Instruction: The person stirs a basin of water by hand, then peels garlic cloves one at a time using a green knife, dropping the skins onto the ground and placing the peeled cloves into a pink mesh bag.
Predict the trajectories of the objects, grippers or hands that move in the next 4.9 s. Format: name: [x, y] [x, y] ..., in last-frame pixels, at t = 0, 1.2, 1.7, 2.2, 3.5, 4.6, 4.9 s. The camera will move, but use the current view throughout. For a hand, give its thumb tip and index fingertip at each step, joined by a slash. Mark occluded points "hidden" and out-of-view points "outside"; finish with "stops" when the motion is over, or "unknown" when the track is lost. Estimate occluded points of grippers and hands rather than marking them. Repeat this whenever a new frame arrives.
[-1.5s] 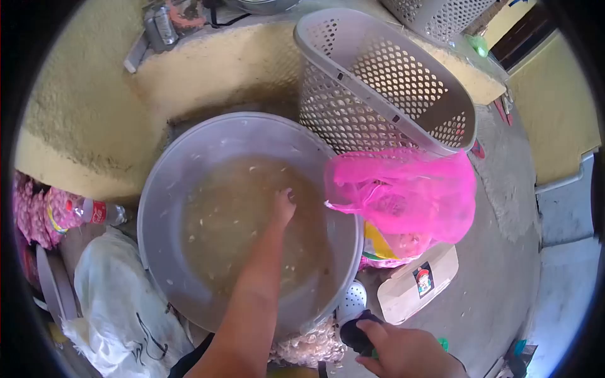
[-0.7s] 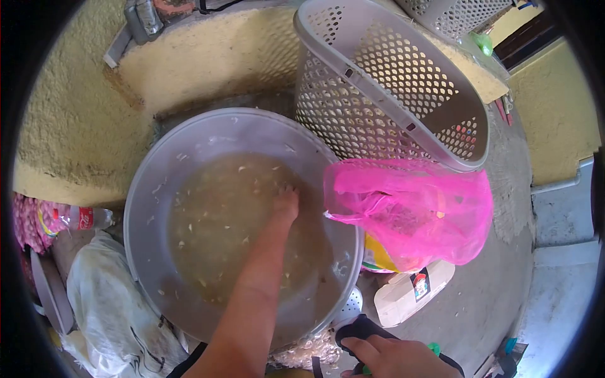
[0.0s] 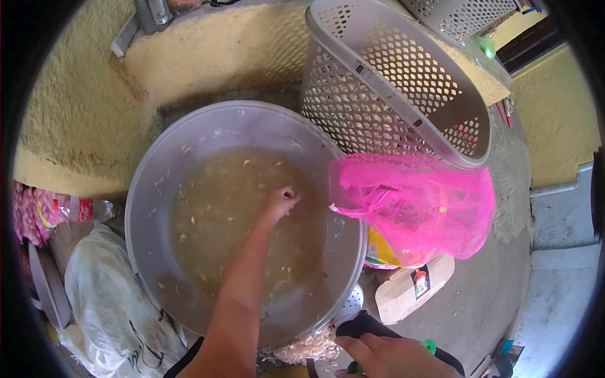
green knife: [428, 347] [417, 349] [409, 353] [405, 359] [405, 359] [398, 357] [399, 359]
left hand: [300, 196]/[295, 199] [243, 194]/[243, 191] [233, 210]/[233, 198] [251, 212]/[249, 198] [243, 197]/[242, 196] [276, 199]/[277, 191] [283, 204]/[281, 191]
right hand: [350, 373]/[350, 340] outside/[342, 347] outside/[330, 351] outside/[329, 357] outside/[329, 358] outside/[324, 358] outside/[324, 362]

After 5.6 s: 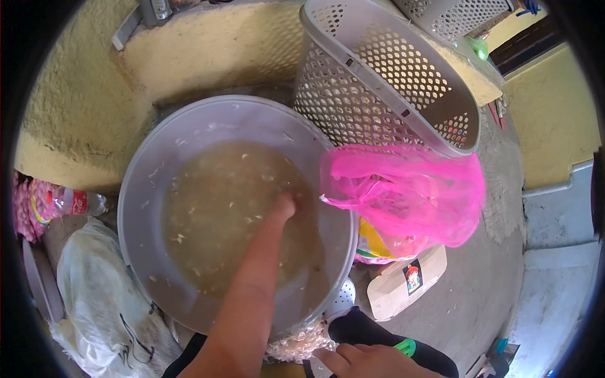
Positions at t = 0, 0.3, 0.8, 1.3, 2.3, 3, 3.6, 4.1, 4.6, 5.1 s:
green knife: [405, 348] [411, 353] [359, 377] outside outside outside outside outside outside outside
handful of garlic cloves: hidden [309, 201] [308, 216] outside [163, 357] outside outside outside outside outside
left hand: [298, 197]/[297, 193] [314, 204]/[314, 203] [314, 219]/[316, 216] outside [134, 336]/[151, 313] outside/[219, 332] outside/[240, 362] [244, 355]/[307, 364] outside outside/[327, 367]
right hand: outside/[330, 354] outside/[337, 362] outside/[371, 362] outside outside outside outside outside outside outside

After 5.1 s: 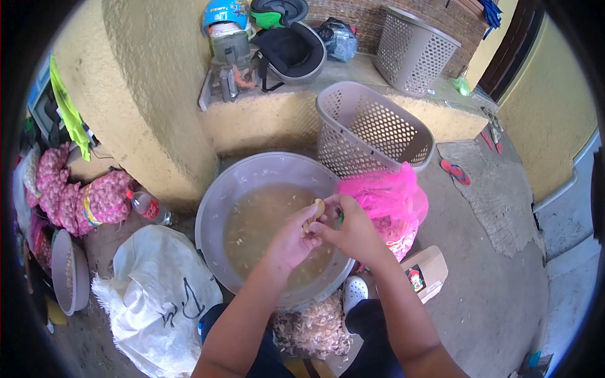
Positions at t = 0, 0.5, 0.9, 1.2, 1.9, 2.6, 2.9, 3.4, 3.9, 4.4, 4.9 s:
green knife: [340, 216] [345, 219] [347, 211] [348, 215] [340, 232] [340, 224] [338, 226] [332, 226] [347, 221] [346, 222] [330, 229]
garlic clove: [319, 206] [316, 205] [318, 210] [327, 221] [314, 209] [323, 225] [323, 226] [321, 212] [320, 204] [323, 210] [315, 205]
left hand: [313, 205]/[323, 207] [311, 204]/[321, 204] [312, 207]/[327, 208] [320, 221]/[332, 216] [305, 202]/[314, 205] [317, 212]/[327, 221] [317, 211]/[327, 221] [311, 202]/[322, 210] [310, 200]/[320, 204] [318, 210]/[316, 215] [314, 201]/[314, 209]
right hand: [322, 228]/[331, 206] [339, 225]/[344, 218] [333, 217]/[335, 212] [329, 228]/[342, 212] [323, 216]/[329, 215] [319, 238]/[333, 225] [317, 237]/[333, 225] [311, 228]/[332, 221] [326, 216]/[332, 202] [333, 224]/[334, 209] [326, 233]/[325, 216]

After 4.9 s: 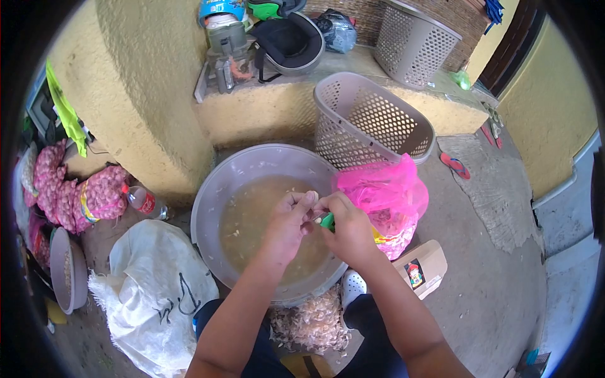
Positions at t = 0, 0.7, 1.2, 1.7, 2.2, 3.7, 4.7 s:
green knife: [327, 222] [335, 294] [366, 292] [341, 216] [340, 216] [345, 238] [344, 244]
garlic clove: [312, 197] [288, 185] [298, 193] [319, 203] [322, 205] [327, 198] [328, 205]
left hand: [310, 193]/[311, 201] [277, 180]/[292, 184] [289, 189]/[304, 193] [308, 200]/[316, 202] [314, 202]/[315, 203] [311, 198]/[314, 199] [306, 199]/[306, 199]
right hand: [324, 226]/[322, 209] [341, 300]/[338, 291] [330, 318]/[329, 309] [320, 218]/[326, 200] [324, 217]/[329, 202] [331, 203]/[326, 195] [335, 203]/[324, 202]

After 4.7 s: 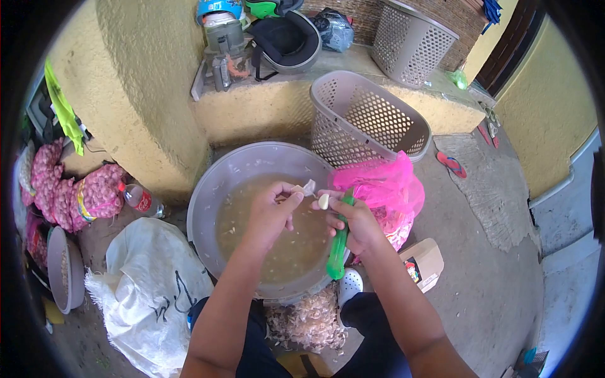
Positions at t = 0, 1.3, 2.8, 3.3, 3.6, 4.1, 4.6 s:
green knife: [339, 240] [372, 231] [344, 224] [341, 225] [342, 225] [337, 231] [335, 235]
left hand: [301, 195]/[301, 195] [335, 250]/[345, 245] [309, 202]/[309, 205] [307, 200]/[312, 206] [316, 204]/[315, 202] [309, 206]/[307, 207] [308, 204]/[306, 207]
right hand: [331, 199]/[320, 198] [351, 215]/[356, 212] [320, 207]/[322, 198] [321, 205]/[319, 197] [326, 196]/[323, 193] [322, 201]/[318, 197] [316, 203]/[310, 202]

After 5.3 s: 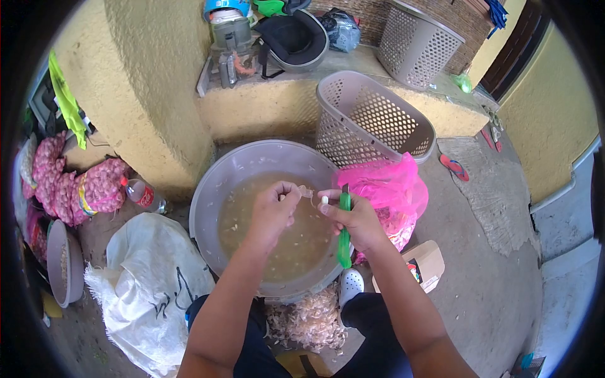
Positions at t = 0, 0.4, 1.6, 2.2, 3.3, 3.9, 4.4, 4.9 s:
green knife: [345, 229] [333, 220] [373, 226] [336, 208] [337, 239] [344, 211] [334, 213] [348, 202]
garlic clove: [324, 200] [324, 214] hidden hidden hidden hidden hidden hidden
garlic clove: hidden hidden [328, 223] [313, 204] [318, 196] [314, 195] [324, 204] [316, 210]
left hand: [301, 193]/[301, 196] [292, 193]/[292, 194] [322, 221]/[332, 210] [312, 208]/[316, 192] [318, 200]/[321, 193] [313, 196]/[319, 189] [320, 203]/[326, 204] [320, 210]/[324, 207]
right hand: [322, 208]/[321, 197] [321, 233]/[325, 220] [355, 203]/[356, 204] [319, 213]/[325, 197] [328, 197]/[321, 201] [324, 205]/[326, 198] [323, 213]/[332, 206] [335, 203]/[339, 195]

